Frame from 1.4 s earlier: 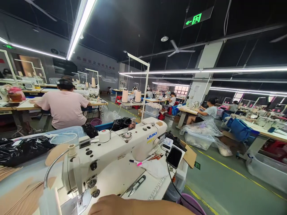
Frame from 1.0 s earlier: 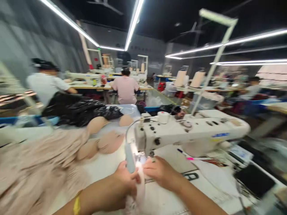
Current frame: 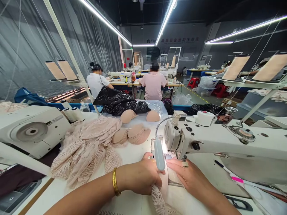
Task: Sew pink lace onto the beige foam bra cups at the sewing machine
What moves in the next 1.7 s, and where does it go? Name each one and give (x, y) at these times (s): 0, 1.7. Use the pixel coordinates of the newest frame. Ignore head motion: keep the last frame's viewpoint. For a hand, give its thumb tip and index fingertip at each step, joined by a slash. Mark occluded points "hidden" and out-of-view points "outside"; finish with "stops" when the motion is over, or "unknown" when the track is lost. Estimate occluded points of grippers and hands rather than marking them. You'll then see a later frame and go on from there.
beige foam bra cup with pink lace: (163, 183) (146, 200)
left hand: (150, 186)/(157, 193) (140, 170)/(144, 172)
right hand: (177, 169)/(164, 165) outside/(171, 175)

